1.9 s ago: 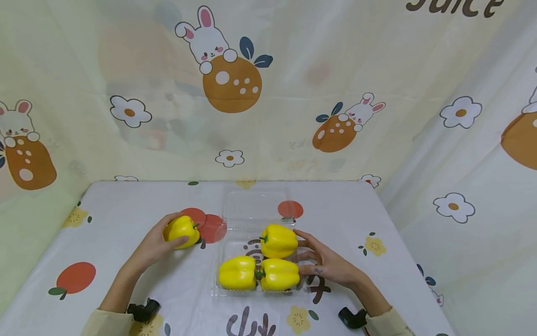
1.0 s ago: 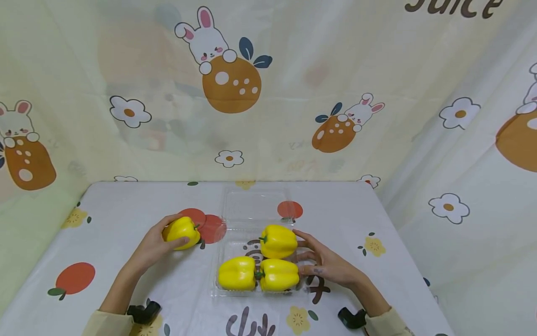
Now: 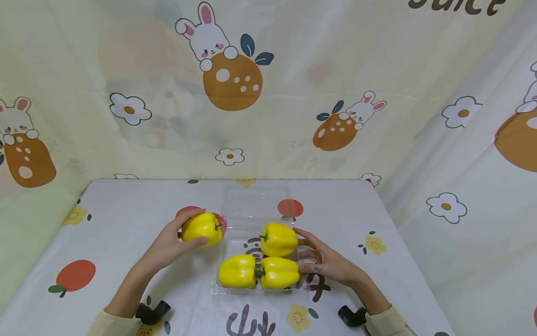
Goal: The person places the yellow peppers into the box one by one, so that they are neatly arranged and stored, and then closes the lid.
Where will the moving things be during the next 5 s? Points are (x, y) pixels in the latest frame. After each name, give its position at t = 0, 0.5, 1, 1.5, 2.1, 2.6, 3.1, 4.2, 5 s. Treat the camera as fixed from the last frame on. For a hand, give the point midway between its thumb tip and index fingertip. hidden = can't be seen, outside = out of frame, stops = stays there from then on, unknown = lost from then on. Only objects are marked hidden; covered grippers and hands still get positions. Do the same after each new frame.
yellow bell pepper: (202, 230) (218, 237) (230, 239) (236, 237) (237, 237) stops
left hand: (217, 224) (233, 230) (246, 232) (253, 230) (256, 232) (258, 233) stops

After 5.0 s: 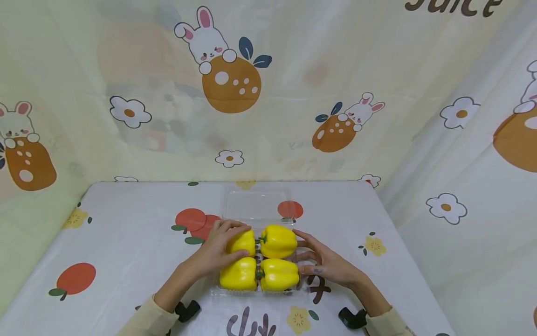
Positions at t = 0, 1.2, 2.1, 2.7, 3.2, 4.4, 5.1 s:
left hand: (260, 238) (255, 229) (233, 198) (234, 202) (235, 200) (233, 192) (224, 202)

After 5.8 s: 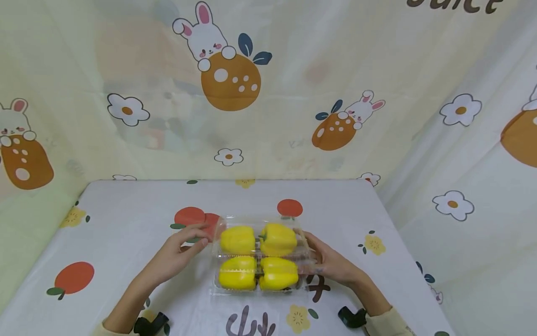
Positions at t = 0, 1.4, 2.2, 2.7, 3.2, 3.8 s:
yellow bell pepper: (237, 241) (237, 241) (237, 241) (236, 239) (237, 229) (236, 228)
clear plastic clamshell box: (258, 254) (257, 256) (258, 256) (257, 255) (256, 244) (256, 243)
left hand: (222, 238) (222, 271) (220, 289) (221, 288) (223, 273) (223, 271)
right hand: (304, 245) (312, 277) (311, 290) (309, 286) (306, 273) (305, 272)

